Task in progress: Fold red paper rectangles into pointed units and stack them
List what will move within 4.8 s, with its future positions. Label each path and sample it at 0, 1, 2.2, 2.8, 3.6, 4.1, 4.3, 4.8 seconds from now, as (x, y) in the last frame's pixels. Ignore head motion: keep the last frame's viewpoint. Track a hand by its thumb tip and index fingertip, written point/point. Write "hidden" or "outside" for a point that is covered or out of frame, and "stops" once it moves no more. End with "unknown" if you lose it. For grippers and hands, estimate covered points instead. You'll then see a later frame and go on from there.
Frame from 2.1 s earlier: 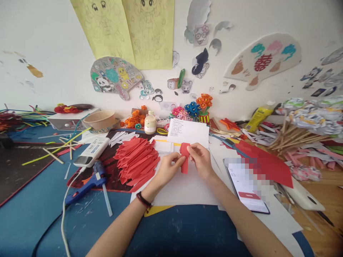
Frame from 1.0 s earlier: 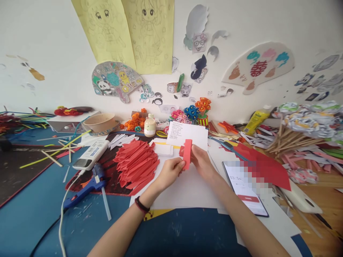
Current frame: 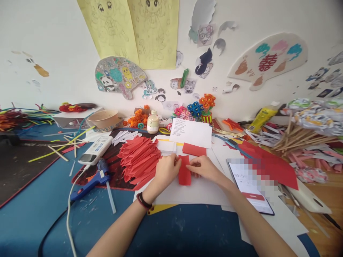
left hand: (179, 161)/(179, 164) (182, 163)/(185, 164) (182, 163)/(185, 164) (181, 164)/(184, 165) (180, 166)/(183, 164) (177, 171)/(180, 169) (180, 168)/(185, 161) (180, 168)/(185, 163)
right hand: (186, 166)/(189, 173) (190, 162)/(190, 163) (189, 163)/(186, 162) (191, 163)/(187, 164) (194, 166)/(185, 162) (191, 165)/(185, 162) (191, 163)/(187, 158) (192, 163)/(187, 162)

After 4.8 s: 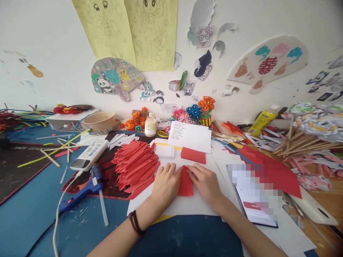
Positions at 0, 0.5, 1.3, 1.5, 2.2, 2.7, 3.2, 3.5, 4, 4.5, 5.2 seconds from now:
red folded paper piece: (185, 183) (185, 183) (185, 184) (185, 183) (186, 183) (186, 183) (185, 186) (182, 189) (184, 181) (185, 187) (184, 187)
left hand: (178, 175)/(183, 169) (178, 175)/(183, 169) (178, 175)/(183, 168) (179, 175)/(183, 170) (179, 176)/(183, 172) (180, 176)/(183, 175) (182, 170)/(179, 173) (182, 170)/(181, 175) (182, 169)/(183, 170) (179, 172)/(178, 174) (180, 173)/(181, 176)
right hand: (190, 169)/(185, 168) (190, 170)/(183, 170) (190, 171)/(183, 172) (189, 172)/(183, 174) (188, 172)/(183, 171) (195, 181)/(188, 173) (193, 176)/(190, 177) (188, 173)/(190, 179) (192, 185)/(192, 187) (185, 175)/(192, 183) (186, 179)/(186, 173)

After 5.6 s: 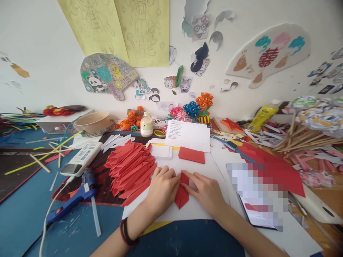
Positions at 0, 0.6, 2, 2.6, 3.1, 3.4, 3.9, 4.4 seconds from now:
left hand: (179, 179)/(181, 180) (177, 180)/(180, 180) (174, 182)/(182, 174) (174, 183)/(181, 174) (173, 183)/(182, 171) (175, 183)/(182, 172) (180, 172)/(176, 174) (187, 180)/(186, 180)
right hand: (184, 182)/(183, 172) (184, 182)/(182, 174) (191, 175)/(184, 174) (189, 175)/(181, 177) (189, 176)/(182, 179) (192, 177)/(185, 180) (195, 180)/(192, 187) (189, 181)/(191, 185)

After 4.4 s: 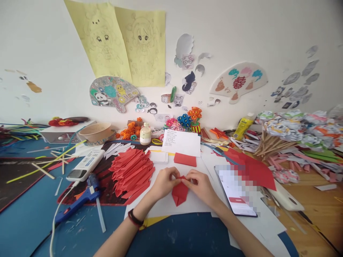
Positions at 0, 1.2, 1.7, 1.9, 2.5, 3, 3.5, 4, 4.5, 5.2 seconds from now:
left hand: (181, 179)/(180, 179) (173, 180)/(175, 178) (172, 178)/(176, 179) (173, 176)/(176, 182) (175, 185)/(178, 181) (174, 185)/(176, 186) (174, 186)/(175, 188) (171, 186)/(175, 187) (172, 182)/(175, 182) (175, 180)/(176, 181)
right hand: (183, 178)/(185, 183) (186, 180)/(186, 179) (188, 179)/(185, 181) (188, 178)/(190, 187) (190, 182)/(184, 183) (189, 183)/(184, 185) (190, 183)/(186, 187) (193, 187)/(181, 181) (195, 188)/(183, 183) (181, 185)/(180, 184)

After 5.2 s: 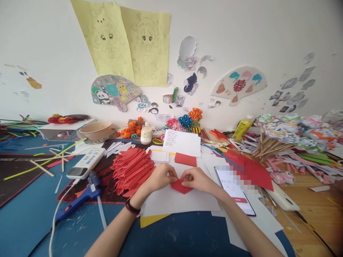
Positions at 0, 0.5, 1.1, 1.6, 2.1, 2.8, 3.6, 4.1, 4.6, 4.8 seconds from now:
red folded paper piece: (181, 186) (186, 175) (183, 183) (183, 184) (184, 186) (186, 186) (184, 185) (184, 186) stops
left hand: (176, 179)/(177, 181) (183, 178)/(181, 180) (178, 183)/(178, 181) (179, 184)/(179, 180) (176, 182)/(177, 184) (180, 186)/(178, 190) (179, 188)/(179, 189) (180, 187)/(179, 189) (179, 184)/(178, 185) (178, 182)/(175, 185)
right hand: (182, 184)/(182, 183) (187, 177)/(181, 176) (187, 183)/(191, 184) (187, 184)/(190, 183) (188, 184)/(191, 184) (189, 180)/(190, 186) (187, 184)/(185, 183) (189, 182)/(188, 187) (190, 184)/(186, 187) (188, 184)/(184, 183)

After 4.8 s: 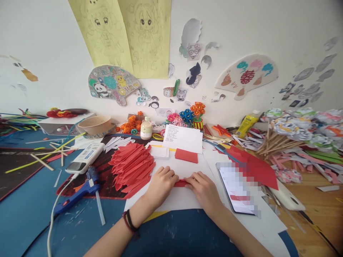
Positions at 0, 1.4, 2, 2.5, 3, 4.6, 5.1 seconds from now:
left hand: (177, 179)/(175, 182) (174, 185)/(177, 181) (170, 188)/(179, 178) (169, 188)/(177, 178) (165, 187)/(172, 177) (173, 191)/(175, 193) (177, 187)/(177, 191)
right hand: (188, 181)/(184, 180) (189, 181)/(187, 185) (189, 182)/(186, 182) (189, 182)/(186, 180) (189, 181)/(187, 180) (195, 192)/(192, 193) (192, 187)/(193, 195)

